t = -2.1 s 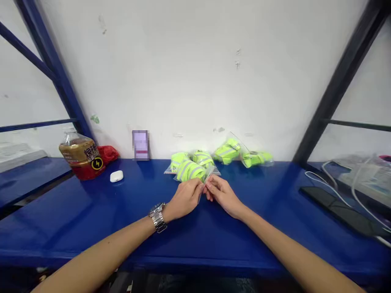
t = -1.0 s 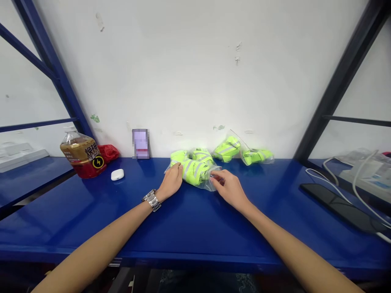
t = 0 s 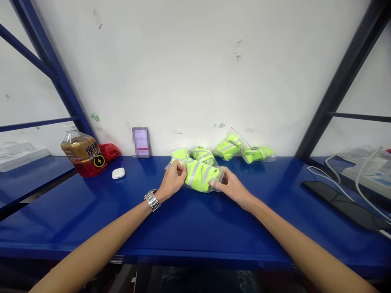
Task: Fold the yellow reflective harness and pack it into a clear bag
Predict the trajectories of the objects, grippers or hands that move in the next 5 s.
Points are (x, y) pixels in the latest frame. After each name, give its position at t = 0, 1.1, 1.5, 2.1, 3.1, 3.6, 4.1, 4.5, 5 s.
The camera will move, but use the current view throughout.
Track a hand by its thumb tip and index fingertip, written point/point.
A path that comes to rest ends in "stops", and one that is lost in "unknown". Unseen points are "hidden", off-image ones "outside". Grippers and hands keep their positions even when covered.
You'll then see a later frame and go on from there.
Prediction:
yellow reflective harness: (202, 176) (238, 170) (216, 177) (214, 176) (213, 176) (210, 172) (210, 169) (201, 156) (188, 152)
clear plastic zip bag: (202, 177) (156, 163) (153, 174) (158, 161) (159, 167) (161, 163) stops
left hand: (187, 169)/(183, 172) (140, 153)/(142, 154) (156, 161)/(151, 163) (170, 151)/(164, 147) (174, 158)/(169, 155) (193, 160)/(192, 150) (196, 160)/(195, 153) (187, 129)/(182, 121) (158, 101)/(149, 90)
right hand: (210, 182)/(212, 172) (246, 163)/(236, 165) (233, 172)/(224, 167) (231, 171)/(222, 168) (228, 169)/(223, 165) (208, 188)/(217, 160) (232, 174)/(230, 167) (232, 164)/(226, 153) (233, 186)/(229, 181)

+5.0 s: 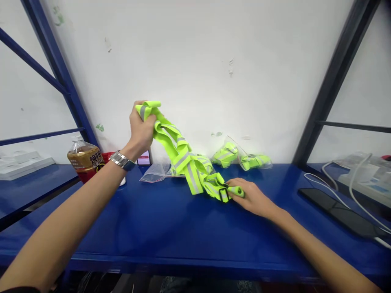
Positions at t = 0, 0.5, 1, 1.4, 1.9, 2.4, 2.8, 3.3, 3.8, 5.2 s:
yellow reflective harness: (186, 160) (202, 194) (205, 207) (208, 226) (201, 125) (210, 113) (214, 135) (212, 105) (202, 175) (208, 179)
left hand: (159, 114)/(151, 106) (169, 146)/(165, 142) (206, 232)/(209, 220) (190, 217)/(203, 215) (200, 114)/(197, 114) (199, 110)/(190, 114) (213, 144)/(211, 144) (217, 137)/(213, 135) (184, 151)/(190, 148) (204, 213)/(204, 209)
right hand: (230, 193)/(226, 189) (247, 236)/(238, 214) (255, 231)/(224, 219) (248, 252)/(247, 245) (220, 99)/(227, 107) (238, 72)/(239, 82) (234, 80)/(232, 91) (226, 58)/(224, 80) (225, 175)/(226, 178) (213, 210)/(215, 204)

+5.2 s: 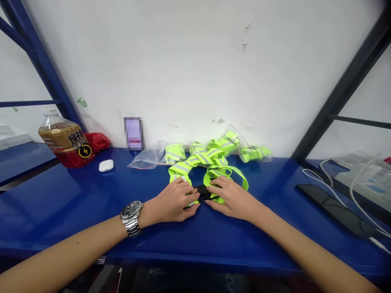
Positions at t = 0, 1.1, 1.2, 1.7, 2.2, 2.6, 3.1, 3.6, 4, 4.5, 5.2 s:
yellow reflective harness: (205, 169) (205, 169) (206, 169) (209, 169) (211, 168) (211, 170) (211, 171) (211, 173) (212, 172) (208, 171) (209, 170)
left hand: (198, 205)/(198, 200) (197, 195)/(197, 190) (197, 194)/(197, 190) (199, 196)/(199, 192) (194, 195)/(193, 191) (202, 204)/(192, 190) (204, 205)/(199, 186) (206, 206)/(203, 187) (209, 210)/(209, 184) (202, 200)/(205, 185) (201, 198)/(199, 194)
right hand: (207, 203)/(210, 196) (215, 203)/(209, 183) (217, 202)/(210, 183) (215, 205)/(213, 187) (220, 200)/(222, 186) (219, 202)/(218, 185) (218, 202)/(215, 184) (213, 204)/(213, 189) (210, 206)/(208, 189) (223, 185)/(213, 184) (222, 205)/(214, 189)

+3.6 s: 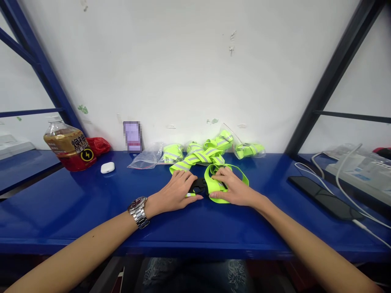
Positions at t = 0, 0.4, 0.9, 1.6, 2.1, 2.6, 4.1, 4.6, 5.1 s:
left hand: (203, 199)/(199, 182) (206, 202)/(204, 178) (199, 194)/(201, 180) (198, 192)/(196, 189) (197, 195)/(199, 186) (207, 186)/(205, 186) (191, 167)/(190, 166) (198, 172)/(202, 177) (198, 165)/(196, 163)
right hand: (209, 197)/(209, 184) (206, 199)/(205, 184) (218, 179)/(209, 179) (216, 196)/(209, 182) (225, 198)/(212, 184) (218, 184)/(215, 180) (216, 177)/(217, 173) (213, 171)/(217, 167) (211, 177)/(213, 170)

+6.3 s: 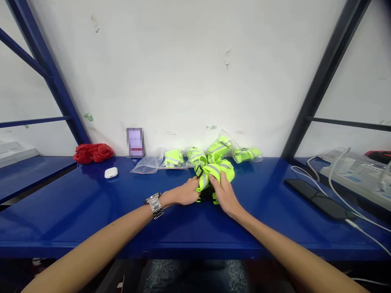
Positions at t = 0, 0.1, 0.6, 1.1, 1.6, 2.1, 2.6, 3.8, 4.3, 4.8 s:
left hand: (202, 192)/(209, 189) (203, 192)/(206, 190) (217, 209)/(219, 190) (209, 207)/(198, 195) (203, 202)/(206, 192) (208, 204)/(208, 198) (210, 206)/(204, 206) (207, 207)/(210, 196) (206, 200)/(206, 195) (203, 194)/(206, 193)
right hand: (211, 175)/(211, 177) (211, 175)/(211, 176) (197, 186)/(201, 186) (201, 186)/(205, 185) (206, 192)/(208, 193) (219, 195)/(215, 191) (213, 193)/(216, 193) (208, 191)/(215, 192) (210, 198)/(209, 195) (212, 197)/(208, 191)

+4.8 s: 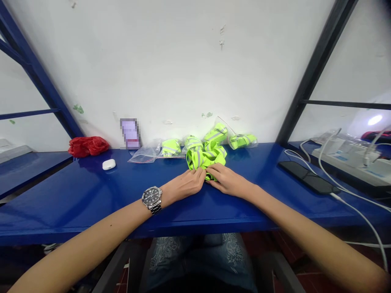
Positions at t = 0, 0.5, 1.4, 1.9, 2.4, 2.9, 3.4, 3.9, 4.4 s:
yellow reflective harness: (205, 160) (207, 165) (204, 166) (203, 166) (198, 163) (200, 165) (202, 168) (203, 171) (201, 168)
left hand: (200, 178)/(202, 178) (201, 182)/(202, 179) (201, 177)/(200, 177) (195, 176)/(195, 179) (191, 184)/(196, 175) (197, 183)/(200, 179) (194, 175)/(198, 175) (196, 173)/(197, 172) (196, 193)/(198, 173)
right hand: (208, 181)/(205, 176) (204, 178)/(207, 184) (200, 174)/(198, 168) (197, 174)/(199, 174) (202, 174)/(203, 171) (205, 181)/(207, 180) (207, 177)/(213, 183) (206, 176)/(209, 178) (205, 175)/(210, 176)

